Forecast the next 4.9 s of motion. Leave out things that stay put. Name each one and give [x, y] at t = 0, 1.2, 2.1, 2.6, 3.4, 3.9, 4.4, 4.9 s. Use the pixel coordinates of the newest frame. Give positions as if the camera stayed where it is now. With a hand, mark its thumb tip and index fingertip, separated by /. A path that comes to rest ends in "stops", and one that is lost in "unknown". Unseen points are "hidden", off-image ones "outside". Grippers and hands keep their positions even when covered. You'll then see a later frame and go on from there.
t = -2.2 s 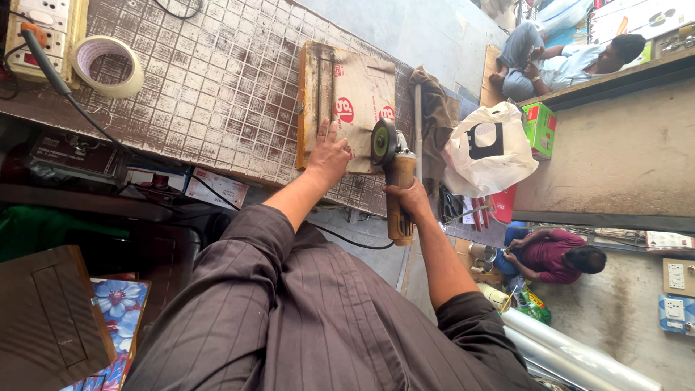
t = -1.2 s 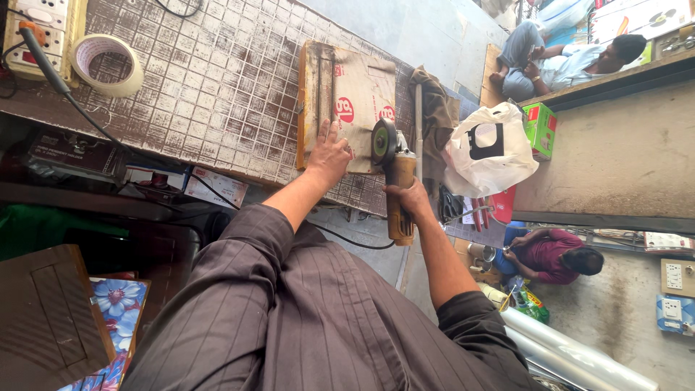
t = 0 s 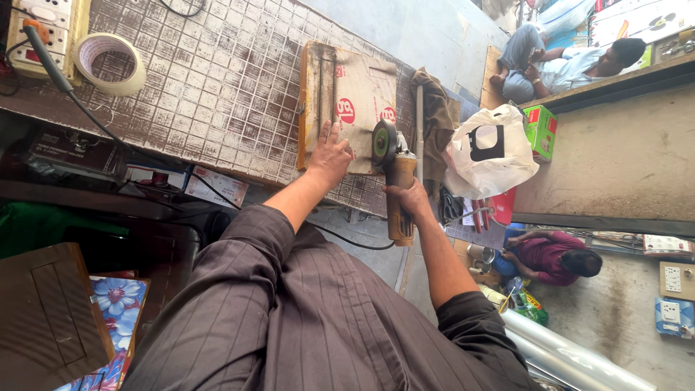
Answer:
yellow angle grinder: [401, 176] [401, 176] [404, 179] [398, 176] [397, 179] [396, 180] [428, 163] [414, 165]
plywood box with red logos: [350, 110] [349, 110] [348, 110] [349, 110] [352, 111] [352, 112] [335, 134] [322, 146]
left hand: [345, 176]/[344, 153] [345, 173]/[344, 151] [344, 174]/[343, 151] [345, 176]/[341, 152] [347, 177]/[344, 153] [348, 176]/[345, 153] [332, 197]/[331, 174] [321, 216]/[337, 165]
right hand: [383, 187]/[395, 180] [382, 187]/[394, 179] [389, 190]/[399, 183] [381, 188]/[396, 181] [378, 190]/[396, 180] [378, 190]/[393, 182] [408, 171]/[418, 164] [399, 176]/[411, 168]

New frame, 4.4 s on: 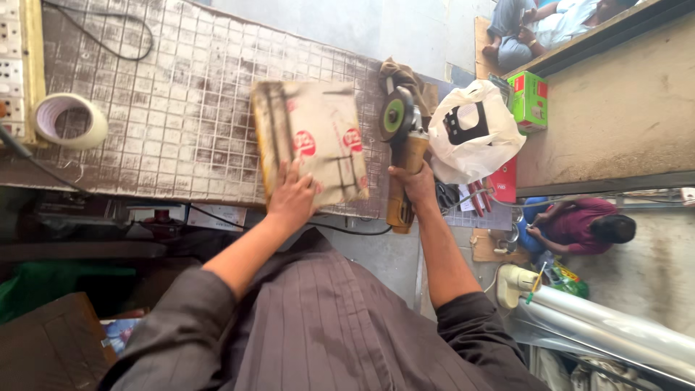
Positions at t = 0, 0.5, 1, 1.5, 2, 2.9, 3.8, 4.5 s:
yellow angle grinder: [409, 155] [398, 159] [392, 179] [365, 182] [351, 160] [351, 157] stops
plywood box with red logos: [311, 143] [300, 158] [229, 120] [238, 111] [255, 107] [257, 106] stops
left hand: [319, 207]/[314, 184] [312, 227]/[319, 173] [181, 134]/[227, 129] [230, 143]/[159, 113] [285, 166]/[287, 137] [288, 163]/[288, 137] [293, 162]/[287, 125] [293, 161]/[287, 124]
right hand: [389, 167]/[400, 158] [384, 174]/[395, 163] [377, 192]/[389, 182] [350, 196]/[363, 184] [339, 176]/[354, 162] [338, 175]/[352, 161] [341, 170]/[353, 157] [339, 169]/[353, 156]

